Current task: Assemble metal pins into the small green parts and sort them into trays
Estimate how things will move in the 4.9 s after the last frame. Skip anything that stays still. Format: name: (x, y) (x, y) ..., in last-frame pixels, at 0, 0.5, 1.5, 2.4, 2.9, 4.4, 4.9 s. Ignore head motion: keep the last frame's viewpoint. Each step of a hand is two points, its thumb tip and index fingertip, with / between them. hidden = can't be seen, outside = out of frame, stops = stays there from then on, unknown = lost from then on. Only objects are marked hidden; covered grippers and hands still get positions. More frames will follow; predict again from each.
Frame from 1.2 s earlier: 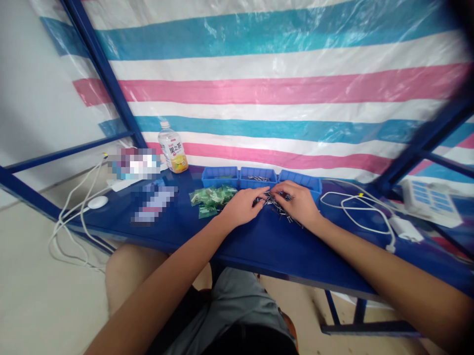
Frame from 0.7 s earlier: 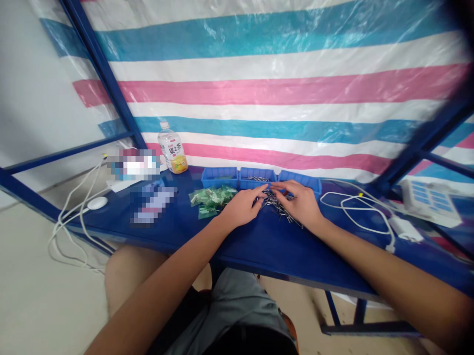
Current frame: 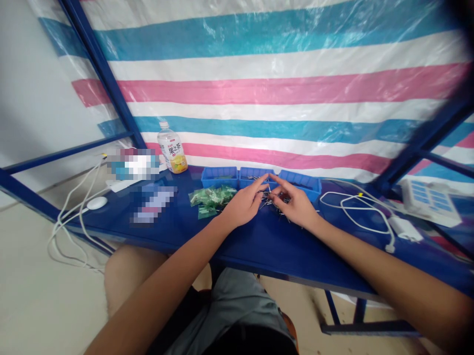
left hand: (262, 195)/(271, 177) (263, 197)/(271, 187) (263, 197)/(260, 191) (263, 195)/(266, 178) (264, 197)/(272, 190) (264, 198)/(268, 187) (268, 196)/(273, 193)
right hand: (272, 197)/(268, 180) (273, 196)/(270, 195) (268, 198)/(268, 187) (270, 199)/(266, 184) (272, 197)/(269, 196) (268, 201)/(266, 202) (270, 198)/(268, 206)

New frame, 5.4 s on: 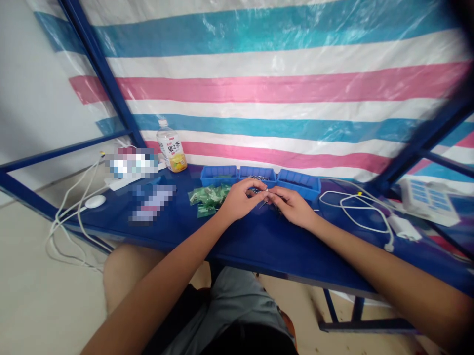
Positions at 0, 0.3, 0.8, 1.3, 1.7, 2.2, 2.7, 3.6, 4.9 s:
left hand: (266, 193)/(267, 192) (262, 193)/(263, 192) (260, 193)/(263, 193) (259, 193)/(263, 193) (262, 196)/(268, 190) (261, 195)/(270, 188) (262, 194)/(267, 175) (262, 194)/(268, 189) (268, 195)/(270, 185)
right hand: (270, 196)/(265, 201) (269, 184)/(266, 192) (263, 210)/(254, 204) (265, 206)/(260, 206) (274, 193)/(271, 190) (268, 197)/(267, 196) (273, 195)/(266, 182) (270, 195)/(269, 192) (268, 197)/(266, 200)

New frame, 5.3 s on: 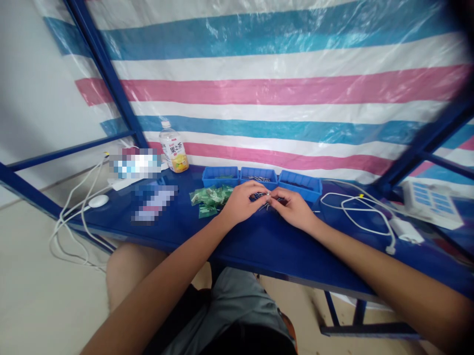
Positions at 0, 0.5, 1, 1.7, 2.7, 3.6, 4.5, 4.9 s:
thin metal pin: (268, 196) (268, 196) (269, 197) (269, 196) (265, 186) hidden hidden hidden
left hand: (269, 196)/(271, 196) (267, 195)/(269, 195) (268, 195)/(270, 195) (269, 197)/(272, 195) (266, 197)/(269, 195) (259, 205)/(264, 205) (264, 202)/(269, 192) (265, 198)/(272, 193)
right hand: (268, 199)/(267, 204) (268, 200)/(265, 203) (268, 201)/(267, 208) (270, 198)/(267, 200) (273, 191)/(268, 197) (269, 208)/(263, 201) (270, 196)/(270, 188) (272, 195)/(271, 186)

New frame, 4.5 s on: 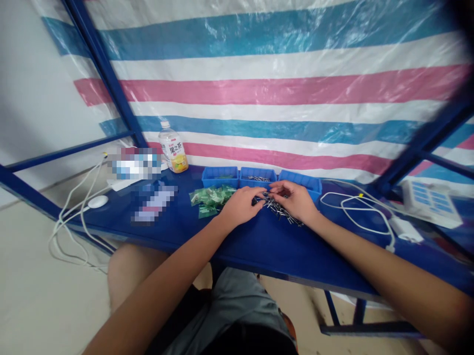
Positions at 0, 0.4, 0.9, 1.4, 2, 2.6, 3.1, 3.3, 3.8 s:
thin metal pin: hidden hidden hidden hidden hidden (262, 186) (265, 195) (266, 197) (269, 195)
left hand: (264, 202)/(268, 192) (265, 198)/(272, 193) (265, 198)/(274, 193) (267, 199)/(273, 187) (265, 198)/(274, 186) (262, 192)/(260, 185) (264, 194)/(263, 186) (266, 195)/(265, 187) (268, 195)/(270, 194)
right hand: (270, 196)/(270, 188) (272, 194)/(270, 186) (271, 197)/(271, 185) (276, 194)/(270, 185) (272, 197)/(269, 194) (272, 193)/(270, 188) (267, 200)/(266, 200) (266, 201)/(265, 203) (269, 197)/(268, 204)

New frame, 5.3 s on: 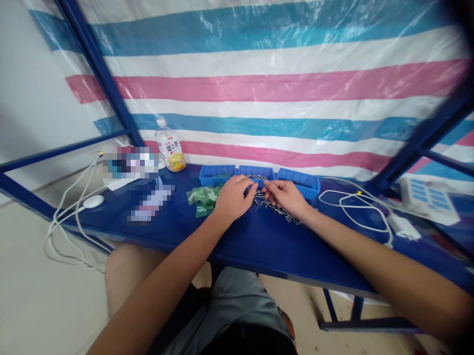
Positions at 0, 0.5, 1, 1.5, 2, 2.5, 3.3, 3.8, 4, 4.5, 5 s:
small green plastic packet: hidden (223, 191) (231, 180) (267, 182) (272, 184) (270, 185) (264, 183) (272, 182) (266, 184) stops
left hand: (256, 187)/(256, 189) (224, 198)/(218, 185) (240, 187)/(240, 179) (270, 183)/(269, 175) (269, 188)/(267, 176) (268, 190)/(266, 177) (266, 189)/(265, 180) (271, 193)/(270, 179) (268, 189)/(267, 180) (267, 189)/(264, 178) (260, 189)/(267, 187)
right hand: (264, 182)/(264, 194) (262, 196)/(271, 208) (263, 195)/(262, 193) (270, 189)/(275, 188) (270, 193)/(274, 188) (271, 191)/(273, 190) (271, 190)/(274, 178) (276, 184)/(279, 183) (278, 184)/(273, 185) (273, 189)/(275, 185) (278, 187)/(277, 186)

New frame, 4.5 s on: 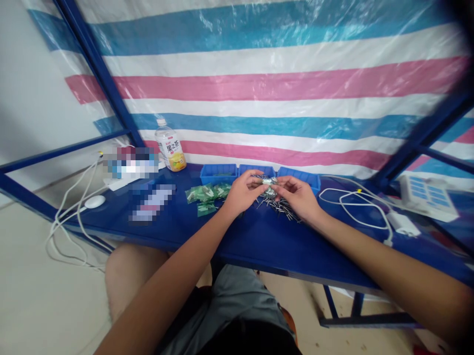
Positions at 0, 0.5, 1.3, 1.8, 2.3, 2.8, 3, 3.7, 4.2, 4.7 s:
small green plastic packet: (267, 184) (269, 182) (247, 172) hidden hidden hidden hidden hidden hidden hidden
small green plastic packet: (236, 209) (236, 209) (236, 209) (236, 209) (236, 209) (236, 209) (239, 211) (260, 185) (265, 185) (267, 185)
left hand: (268, 188)/(265, 177) (262, 188)/(268, 186) (245, 176)/(254, 169) (237, 174)/(234, 171) (239, 175)/(234, 178) (247, 173)/(245, 167) (250, 174)/(249, 169) (256, 176)/(260, 174) (275, 190)/(272, 186) (267, 192)/(268, 180)
right hand: (274, 188)/(276, 183) (279, 186)/(278, 184) (274, 189)/(270, 192) (269, 201)/(262, 197) (270, 204)/(262, 204) (253, 231)/(239, 222) (256, 227)/(243, 220) (270, 192)/(270, 189) (273, 192)/(271, 183) (272, 192)/(272, 177)

